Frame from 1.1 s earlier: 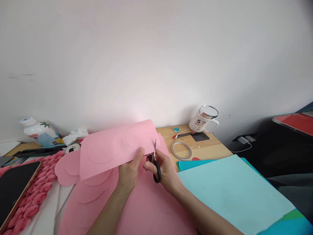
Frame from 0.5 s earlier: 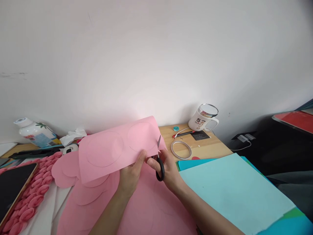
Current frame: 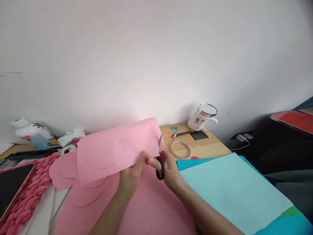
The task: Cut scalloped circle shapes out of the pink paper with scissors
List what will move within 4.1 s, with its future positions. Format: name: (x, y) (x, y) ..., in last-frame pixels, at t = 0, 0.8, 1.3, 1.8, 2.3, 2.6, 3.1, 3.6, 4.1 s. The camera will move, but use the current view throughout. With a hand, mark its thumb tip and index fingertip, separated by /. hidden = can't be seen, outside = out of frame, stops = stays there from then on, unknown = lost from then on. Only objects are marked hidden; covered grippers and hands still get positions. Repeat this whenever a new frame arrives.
pink paper sheet with traced circles: (120, 147) (121, 146) (120, 146) (116, 147) (117, 147) (117, 147) (117, 146) (116, 145) (114, 145)
left hand: (146, 155)/(148, 160) (147, 156)/(149, 158) (149, 154)/(152, 165) (146, 153)/(147, 163) (146, 154)/(146, 156) (147, 154)/(147, 163) (147, 154)/(147, 160) (148, 153)/(149, 166) (145, 152)/(143, 154)
right hand: (147, 159)/(150, 154) (148, 158)/(155, 154) (148, 158)/(157, 157) (144, 161)/(155, 161) (146, 160)/(152, 154) (146, 160)/(153, 156) (145, 160)/(153, 157) (145, 159)/(152, 157) (143, 165)/(150, 154)

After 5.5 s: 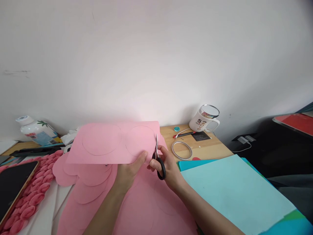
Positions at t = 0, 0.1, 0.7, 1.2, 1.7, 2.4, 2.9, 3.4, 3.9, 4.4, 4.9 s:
pink paper sheet with traced circles: (117, 142) (117, 142) (116, 141) (118, 140) (119, 139) (119, 136) (121, 136) (121, 136) (120, 136) (121, 134) (121, 132)
left hand: (148, 152)/(143, 158) (148, 152)/(145, 159) (147, 150)/(147, 150) (146, 152)/(140, 144) (145, 152)/(143, 143) (142, 148)/(142, 147) (144, 152)/(139, 138) (143, 151)/(138, 138) (142, 151)/(138, 139) (138, 151)/(136, 139) (136, 149)/(134, 139)

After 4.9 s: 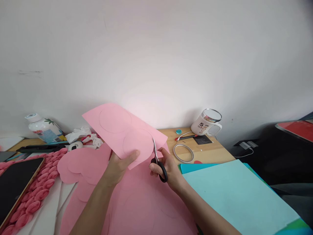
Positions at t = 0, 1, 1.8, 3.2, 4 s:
pink paper sheet with traced circles: (126, 133) (134, 130) (128, 133) (136, 130) (135, 130)
left hand: (140, 149)/(138, 140) (161, 175)/(163, 160) (144, 148)/(141, 144) (146, 149)/(137, 137) (145, 149)/(143, 145)
right hand: (149, 165)/(153, 152) (151, 159)/(157, 157) (144, 170)/(149, 162) (147, 164)/(153, 167) (147, 164)/(151, 167)

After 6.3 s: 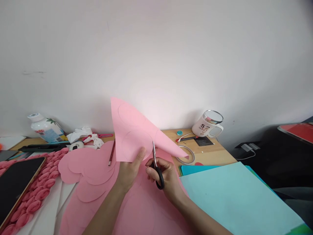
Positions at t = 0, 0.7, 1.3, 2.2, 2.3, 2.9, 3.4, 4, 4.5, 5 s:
pink paper sheet with traced circles: (140, 133) (159, 144) (159, 144) (159, 145) (159, 145) (159, 144) (160, 144) (159, 144) (178, 155) (163, 146)
left hand: (145, 149)/(141, 140) (146, 152)/(143, 140) (147, 153)/(142, 139) (148, 154)/(141, 139) (148, 154)/(141, 139) (147, 153)/(143, 140) (145, 151)/(144, 145) (146, 152)/(144, 145) (147, 153)/(144, 139) (146, 149)/(143, 141)
right hand: (145, 169)/(148, 170) (147, 169)/(154, 169) (147, 168)/(153, 168) (146, 170)/(155, 169) (146, 169)/(154, 169) (147, 168)/(152, 167) (146, 169)/(152, 168) (146, 169)/(152, 171) (148, 167)/(154, 167) (145, 167)/(150, 169)

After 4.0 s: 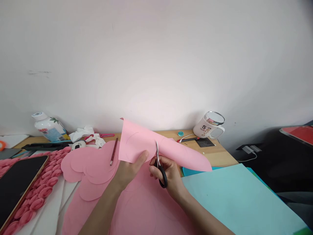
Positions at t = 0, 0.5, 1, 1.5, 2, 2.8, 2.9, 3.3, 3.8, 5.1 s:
pink paper sheet with traced circles: (161, 144) (180, 155) (165, 146) (168, 149) (168, 149) (167, 149) (167, 149) (170, 150) (182, 147) (175, 148)
left hand: (148, 152)/(146, 145) (149, 153)/(146, 139) (148, 149)/(144, 141) (149, 150)/(143, 138) (148, 152)/(146, 142) (147, 151)/(144, 141) (147, 151)/(144, 140) (148, 150)/(146, 142) (151, 151)/(152, 148) (153, 151)/(154, 151)

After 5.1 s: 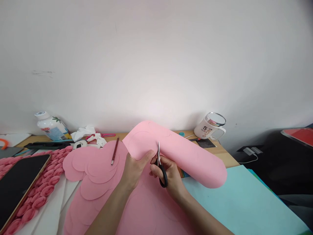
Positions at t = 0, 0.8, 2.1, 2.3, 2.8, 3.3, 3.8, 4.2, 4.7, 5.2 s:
pink paper sheet with traced circles: (176, 148) (182, 147) (189, 148) (189, 149) (189, 150) (189, 151) (189, 152) (189, 152) stops
left hand: (154, 151)/(156, 151) (153, 151)/(154, 151) (152, 154)/(150, 147) (152, 154)/(151, 149) (152, 155)/(152, 150) (151, 155)/(152, 152) stops

